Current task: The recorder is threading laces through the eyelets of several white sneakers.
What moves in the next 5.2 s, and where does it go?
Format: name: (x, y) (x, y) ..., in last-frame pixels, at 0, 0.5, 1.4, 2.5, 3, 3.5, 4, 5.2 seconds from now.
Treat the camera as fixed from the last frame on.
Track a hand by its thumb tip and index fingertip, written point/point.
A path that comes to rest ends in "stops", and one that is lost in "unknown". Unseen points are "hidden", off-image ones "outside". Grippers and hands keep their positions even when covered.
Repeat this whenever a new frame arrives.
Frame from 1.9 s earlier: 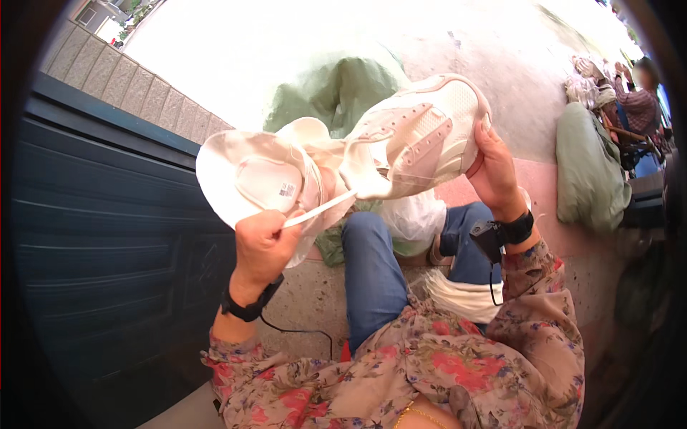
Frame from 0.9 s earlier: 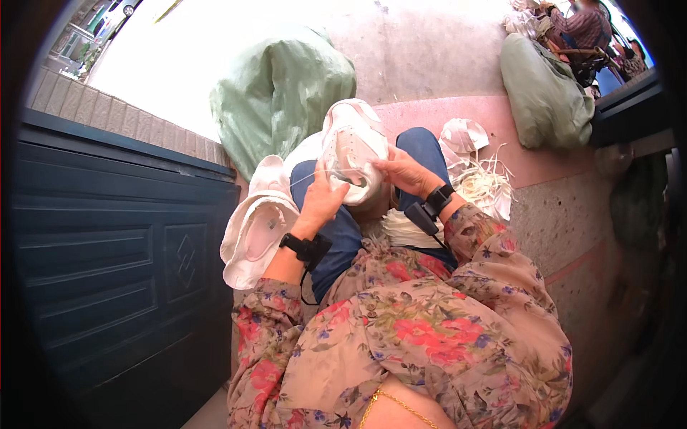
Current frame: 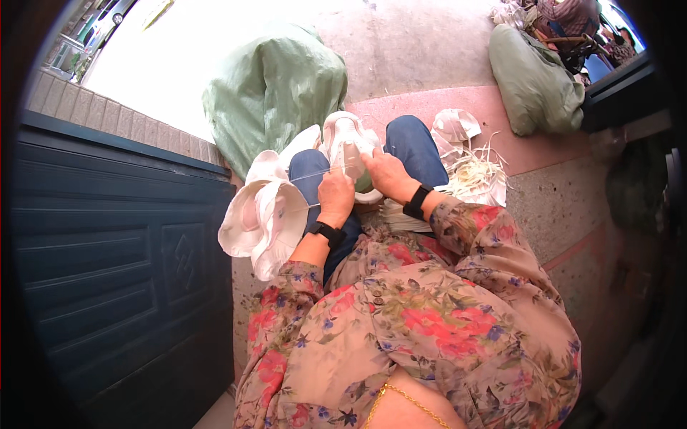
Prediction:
left hand: (345, 177)/(339, 174) (355, 185)/(339, 164) (339, 183)/(331, 168) (357, 180)/(364, 182) (350, 189)/(353, 191) (341, 182)/(333, 188) (349, 184)/(350, 180) (376, 207)/(376, 209)
right hand: (373, 172)/(366, 160) (366, 174)/(364, 172) (366, 119)/(365, 113) (372, 177)/(374, 165) (371, 177)/(375, 166) (369, 181)/(356, 157) (381, 178)/(375, 164) (425, 224)/(415, 194)

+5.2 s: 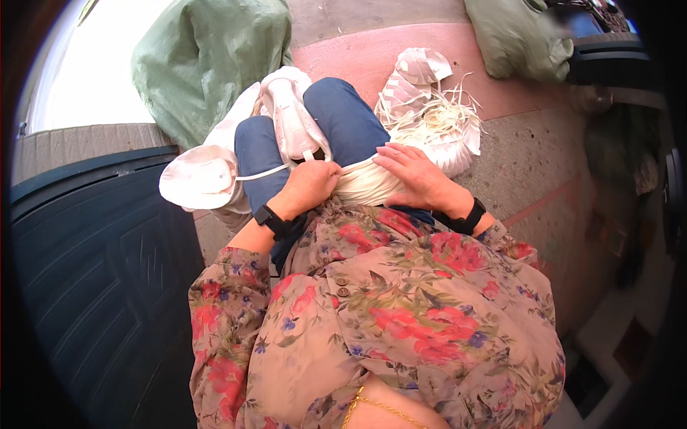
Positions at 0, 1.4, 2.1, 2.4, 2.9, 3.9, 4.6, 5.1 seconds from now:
single white shoelace: hidden hidden (324, 161) (357, 176) (372, 179) (401, 151) (404, 115) (388, 142)
left hand: (336, 175)/(336, 176) (345, 174)/(345, 171) (274, 175)/(278, 173) (307, 183)/(310, 186) (315, 215)/(318, 213) (309, 228)/(316, 218) (297, 160)/(301, 167) (300, 171)/(303, 177)
right hand: (395, 193)/(381, 160) (407, 186)/(392, 166) (352, 158)/(353, 160) (400, 165)/(405, 167) (406, 128)/(402, 119) (496, 86)/(492, 77) (539, 83)/(529, 65) (489, 92)/(489, 84)

